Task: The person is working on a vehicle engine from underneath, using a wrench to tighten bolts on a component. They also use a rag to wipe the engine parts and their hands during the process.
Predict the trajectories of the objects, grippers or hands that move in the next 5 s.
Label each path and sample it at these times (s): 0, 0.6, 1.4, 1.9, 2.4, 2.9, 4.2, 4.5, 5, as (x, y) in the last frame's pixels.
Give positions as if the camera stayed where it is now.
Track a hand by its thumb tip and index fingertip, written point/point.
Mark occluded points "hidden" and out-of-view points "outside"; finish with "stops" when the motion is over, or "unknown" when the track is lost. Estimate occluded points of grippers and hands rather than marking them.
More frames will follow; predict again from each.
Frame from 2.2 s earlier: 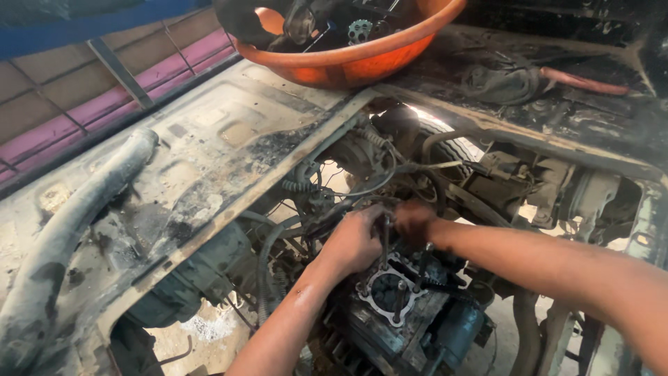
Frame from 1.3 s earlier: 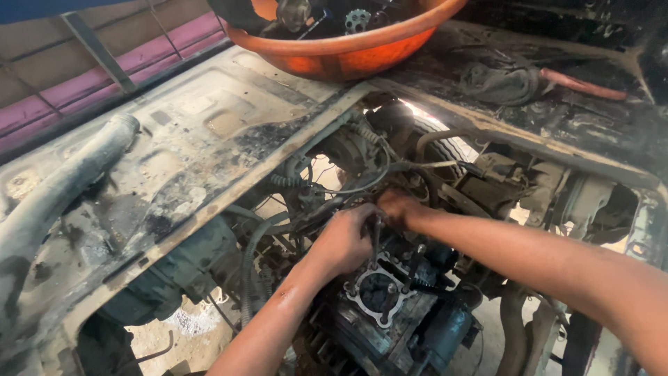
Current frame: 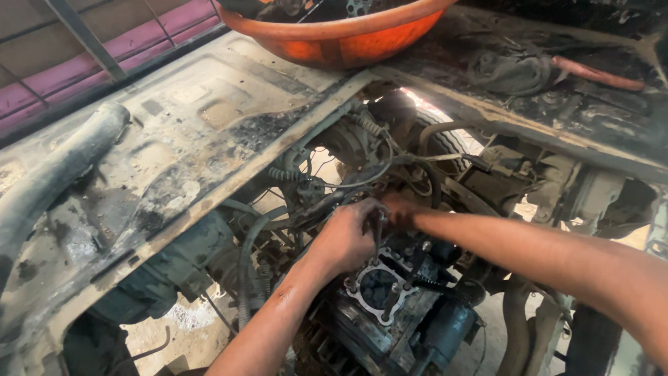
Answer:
right hand: (375, 223)/(378, 222) (376, 224)/(373, 219) (374, 220)/(379, 216) (385, 217)/(386, 218) (379, 218)/(380, 228) (383, 224)/(384, 234) (386, 216)/(380, 225) (380, 223)/(383, 229) (379, 223)/(380, 224)

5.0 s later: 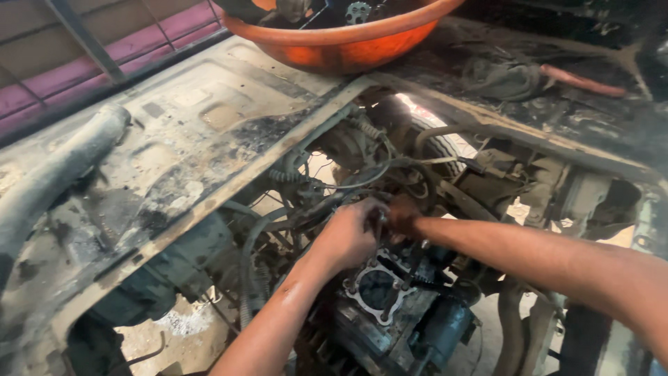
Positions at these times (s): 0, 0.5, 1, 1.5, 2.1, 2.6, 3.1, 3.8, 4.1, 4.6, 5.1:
left hand: (372, 231)/(383, 208) (373, 229)/(382, 210) (372, 222)/(384, 206) (361, 222)/(378, 206) stops
right hand: (378, 221)/(380, 222) (379, 235)/(372, 229) (376, 229)/(368, 223) (378, 215)/(374, 210) (376, 228)/(373, 225) (381, 212)/(377, 209) (360, 221)/(357, 211) (370, 215)/(374, 215) (375, 220)/(376, 220) (378, 233)/(372, 224) (375, 230)/(375, 226)

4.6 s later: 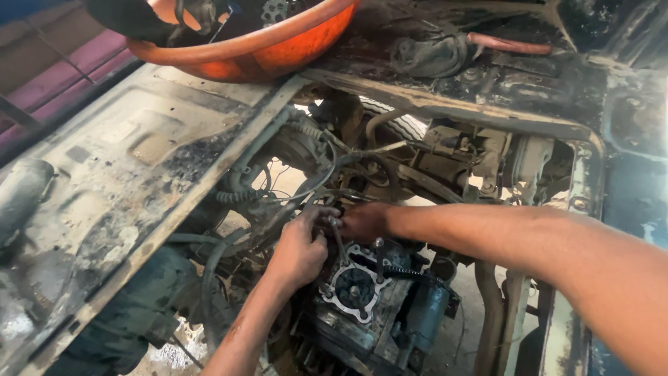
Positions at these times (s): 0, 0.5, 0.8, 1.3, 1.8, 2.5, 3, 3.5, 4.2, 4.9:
right hand: (348, 239)/(341, 231) (344, 236)/(346, 232) (348, 237)/(339, 233) (348, 215)/(346, 219) (355, 232)/(356, 234) (358, 239)/(351, 242) (356, 235)/(348, 226) (356, 247)/(364, 246) (349, 226)/(346, 225) (354, 233)/(355, 231)

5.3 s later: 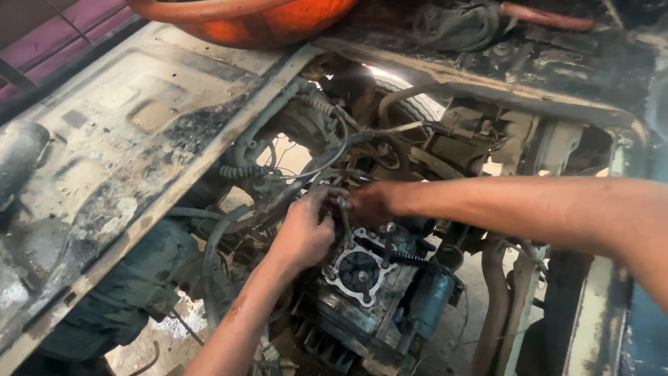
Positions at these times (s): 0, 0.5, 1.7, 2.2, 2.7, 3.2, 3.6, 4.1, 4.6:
right hand: (360, 219)/(361, 215) (358, 211)/(361, 212) (361, 210)/(360, 213) (366, 210)/(366, 214) (367, 218)/(367, 220) (373, 215)/(366, 215) (403, 216)/(399, 214) (413, 219)/(400, 215) (415, 228)/(404, 226)

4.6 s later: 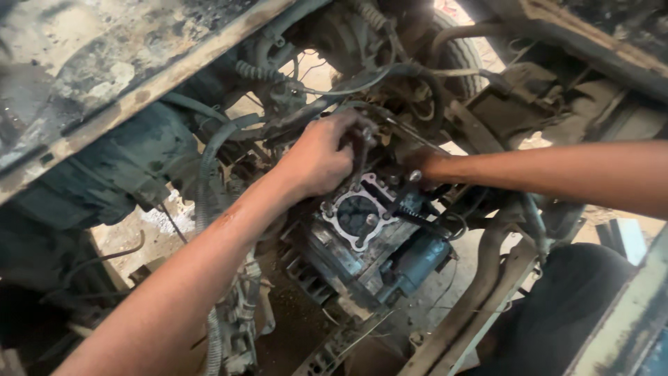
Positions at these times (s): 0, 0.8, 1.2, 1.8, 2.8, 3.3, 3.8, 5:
metal wrench: hidden hidden hidden hidden (404, 124) (446, 139) (446, 136) hidden
timing chain: (412, 213) (412, 213) (412, 213) (412, 213) (412, 213) (412, 213) (415, 213) (353, 140)
left hand: (354, 148)/(369, 130) (332, 180)/(344, 140) (336, 187)/(349, 144) (340, 186)/(349, 145) (376, 184)/(381, 167) (468, 247)/(468, 240) (462, 241)/(464, 227) (350, 44)/(321, 65)
right hand: (425, 187)/(414, 182) (419, 183)/(402, 170) (421, 185)/(404, 176) (415, 183)/(401, 177) (430, 155)/(415, 146) (454, 132)/(434, 132) (449, 134)/(431, 128) (428, 131)/(416, 112)

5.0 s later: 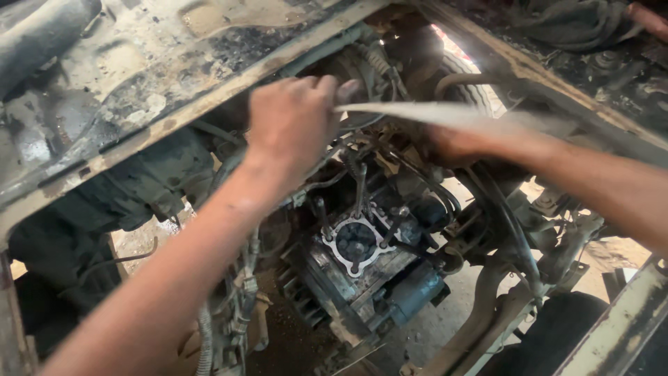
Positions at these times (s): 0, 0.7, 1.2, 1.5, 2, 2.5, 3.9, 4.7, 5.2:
grey rag: (577, 25) (577, 25) (577, 25) (577, 25) (577, 25) (577, 25) (489, 20) (301, 73) (302, 161)
metal wrench: hidden (429, 227) (416, 249) (412, 252) (422, 217) hidden (412, 148) (404, 112) (386, 81)
white zip tie: (417, 111) (284, 259) (303, 227) (313, 228) hidden hidden hidden hidden hidden
timing chain: (352, 167) (322, 181) (325, 178) (326, 176) (316, 200) (306, 224) hidden hidden hidden
left hand: (352, 83)/(327, 99) (245, 166)/(245, 162) (241, 179)/(262, 172) (238, 179)/(257, 171) (272, 215)/(294, 215) (277, 221)/(292, 213) outside (261, 16)/outside (290, 121)/(289, 116)
right hand: (426, 162)/(416, 145) (438, 226)/(441, 228) (430, 249)/(432, 251) (430, 255)/(431, 258) (425, 228)/(426, 227) (410, 172)/(416, 166) (419, 148)/(426, 135) (429, 112)/(405, 105) (407, 100)/(400, 76)

